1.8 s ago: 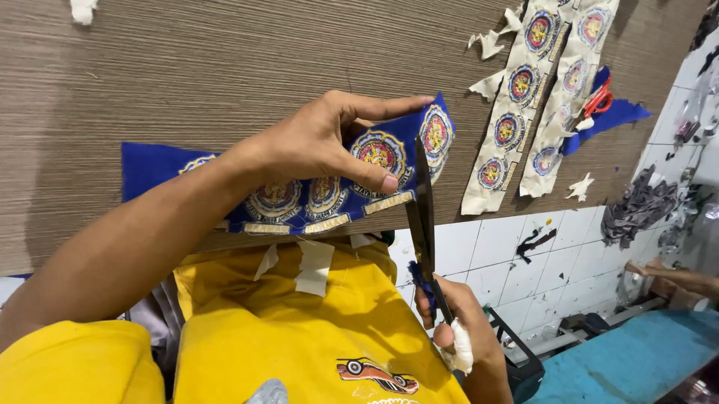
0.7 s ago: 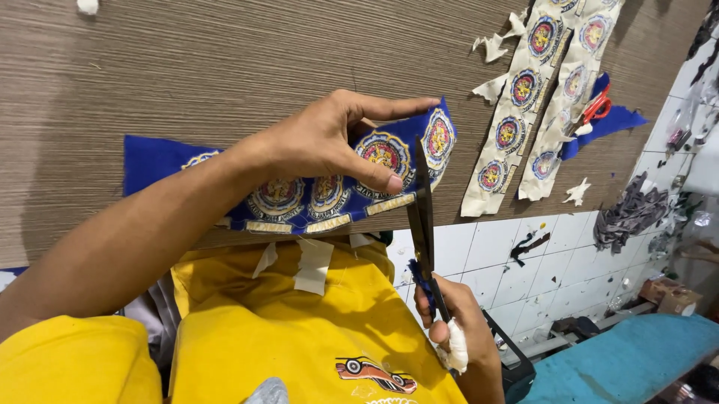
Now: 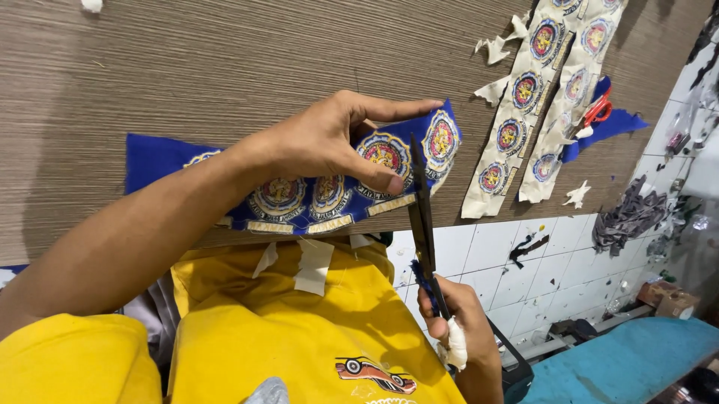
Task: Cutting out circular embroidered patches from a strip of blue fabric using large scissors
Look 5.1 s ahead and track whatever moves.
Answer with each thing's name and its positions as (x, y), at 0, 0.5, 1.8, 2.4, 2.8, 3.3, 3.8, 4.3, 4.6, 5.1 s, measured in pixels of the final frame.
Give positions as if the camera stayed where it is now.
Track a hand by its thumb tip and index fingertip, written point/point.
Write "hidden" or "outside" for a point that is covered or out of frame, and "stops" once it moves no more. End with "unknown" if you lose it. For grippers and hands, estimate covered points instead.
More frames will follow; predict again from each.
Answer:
large black scissors: (424, 233) (424, 226) (418, 255) (417, 254) (419, 273) (426, 281) (416, 226) (553, 183) (582, 197) (527, 199)
blue fabric strip with embroidered emblems: (292, 189) (292, 199) (374, 237) (363, 240) (337, 275) (338, 268) (339, 227) (398, 245) (422, 206) (380, 209)
left hand: (398, 193)/(442, 106) (408, 175)/(397, 111) (404, 225)/(398, 217) (396, 237)/(390, 209) (402, 258)/(412, 149) (402, 262)/(421, 212) (408, 193)/(453, 87) (456, 259)/(457, 149) (410, 241)/(409, 240) (405, 215)/(397, 194)
right hand: (438, 326)/(426, 314) (440, 325)/(422, 310) (453, 338)/(415, 318) (448, 339)/(423, 322) (471, 357)/(431, 340) (487, 368)/(422, 337) (417, 288)/(418, 311) (433, 230)/(459, 236) (439, 221)/(465, 232) (476, 294)/(457, 270)

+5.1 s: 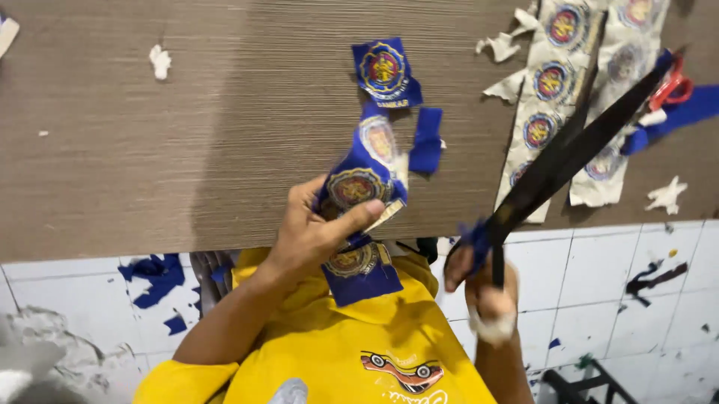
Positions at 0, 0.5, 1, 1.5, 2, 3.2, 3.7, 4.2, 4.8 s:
large black scissors: (534, 189) (427, 278) (421, 262) (421, 263) (424, 260) (421, 260) (424, 260) (418, 274) (409, 271)
blue fabric strip with embroidered emblems: (359, 202) (349, 198) (348, 208) (346, 208) (342, 202) (366, 222) (360, 225) (341, 242) (353, 251)
left hand: (380, 206)/(380, 189) (374, 193)/(362, 180) (375, 217)/(361, 180) (373, 220)/(358, 173) (364, 212)/(343, 189) (383, 238)/(377, 227) (380, 239)/(371, 232) (361, 244)/(348, 150) (374, 258)/(367, 238)
right hand: (477, 292)/(465, 270) (466, 347)/(441, 337) (447, 349)/(437, 329) (443, 352)/(439, 332) (441, 350)/(442, 331) (439, 339)/(429, 325) (439, 345)/(436, 329) (444, 353)/(439, 343) (440, 367)/(422, 342)

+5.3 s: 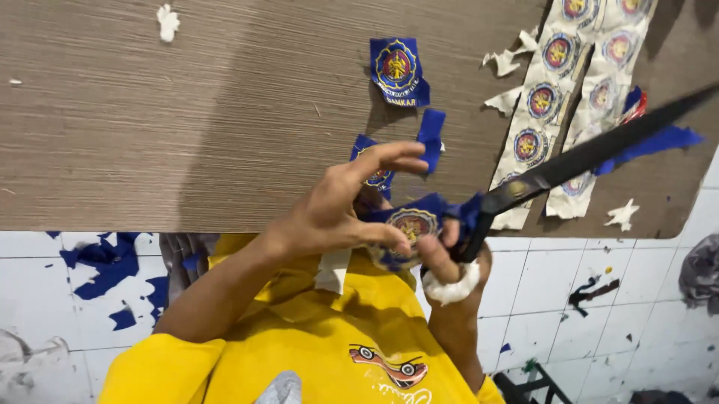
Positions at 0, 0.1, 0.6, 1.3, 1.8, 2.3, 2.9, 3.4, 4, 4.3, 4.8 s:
large black scissors: (522, 189) (559, 194) (450, 260) (426, 270) (427, 271) (426, 272) (428, 273) (429, 271) (418, 266) (421, 265) (421, 261)
blue fabric strip with embroidered emblems: (407, 230) (407, 227) (333, 186) (350, 213) (353, 212) (351, 214) (349, 215) (349, 213) (370, 226) stops
left hand: (410, 254)/(421, 150) (397, 268)/(414, 210) (374, 216)/(372, 193) (379, 248)/(374, 208) (381, 243)/(386, 202) (379, 248)/(383, 211) (376, 238)/(383, 164) (371, 230)/(372, 162) (390, 228)/(367, 210) (392, 228)/(383, 208) (390, 227)/(387, 210)
right hand: (422, 244)/(447, 247) (430, 226)/(458, 239) (477, 328)/(440, 314) (458, 342)/(442, 331) (461, 341)/(443, 330) (462, 343)/(440, 332) (460, 348)/(447, 333) (451, 339)/(449, 332) (448, 341)/(415, 327) (450, 343)/(416, 324) (439, 334)/(420, 323)

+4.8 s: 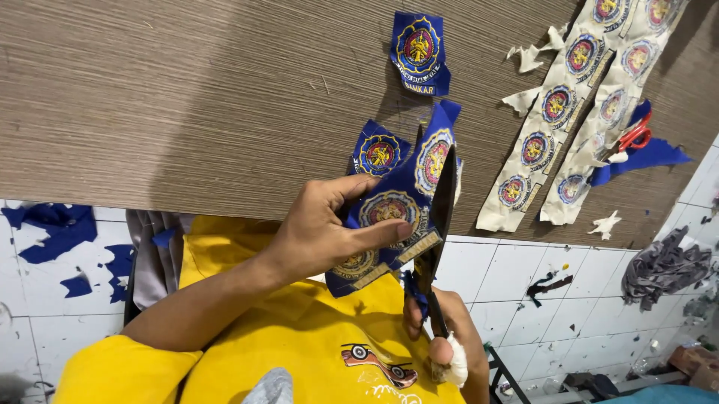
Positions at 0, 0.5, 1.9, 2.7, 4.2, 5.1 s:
large black scissors: (428, 263) (432, 260) (428, 241) (597, 213) (435, 273) (431, 263)
blue fabric strip with embroidered emblems: (384, 220) (380, 225) (363, 195) (416, 203) (389, 195) (383, 192)
left hand: (407, 228)/(403, 208) (404, 234)/(401, 211) (392, 187)/(407, 103) (416, 236)/(406, 235) (403, 230)/(400, 209) (395, 231)/(394, 210)
right hand: (448, 345)/(417, 325) (448, 348)/(425, 326) (428, 323)/(422, 328) (467, 287)/(469, 251) (471, 369)/(436, 333) (457, 364)/(442, 331)

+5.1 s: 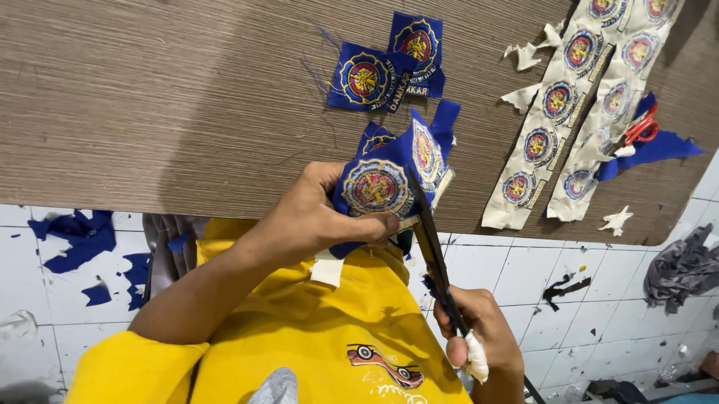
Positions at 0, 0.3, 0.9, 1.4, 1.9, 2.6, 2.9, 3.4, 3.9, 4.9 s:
large black scissors: (434, 258) (433, 255) (421, 262) (420, 249) (419, 247) (421, 249) (422, 248) (421, 269) (419, 275) (442, 215)
blue fabric strip with embroidered emblems: (382, 189) (375, 188) (380, 204) (380, 203) (377, 204) (367, 215) (365, 216) (362, 207) (371, 221) (342, 175)
left hand: (395, 225)/(394, 206) (395, 195)/(377, 195) (401, 212)/(392, 165) (398, 205)/(392, 139) (397, 211)/(392, 127) (392, 216)/(369, 101) (391, 215)/(372, 100) (394, 233)/(413, 134) (397, 248)/(395, 224) (361, 186)/(362, 54)
right hand: (460, 356)/(448, 327) (459, 354)/(447, 324) (462, 348)/(411, 324) (446, 338)/(409, 313) (445, 341)/(409, 313) (435, 338)/(418, 315) (438, 338)/(422, 316) (448, 352)/(430, 331) (455, 353)/(404, 331) (419, 288)/(420, 285)

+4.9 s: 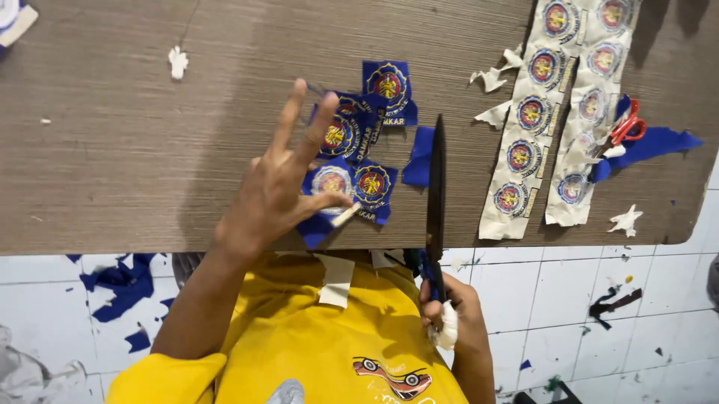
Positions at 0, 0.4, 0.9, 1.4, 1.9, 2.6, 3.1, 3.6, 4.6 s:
large black scissors: (435, 230) (437, 234) (418, 244) (393, 226) (374, 167) (613, 196) (429, 311) (405, 291) (384, 270)
blue fabric strip with embroidered emblems: (329, 202) (347, 173) (340, 161) (330, 131) (298, 228) (409, 200) (365, 165) (316, 160) (339, 184)
left hand: (350, 210)/(330, 101) (359, 151)/(342, 88) (356, 141)/(329, 134) (340, 152)/(332, 118) (296, 258)/(259, 147) (405, 269)/(396, 258) (369, 223)/(367, 193) (341, 202)/(331, 193) (350, 224)/(343, 210)
right hand: (419, 301)/(422, 300) (403, 306)/(403, 288) (395, 295)/(390, 304) (346, 277)/(344, 275) (314, 237)/(336, 239) (456, 242)/(480, 249) outside/(436, 370) (459, 380)/(426, 359) (415, 353)/(401, 344)

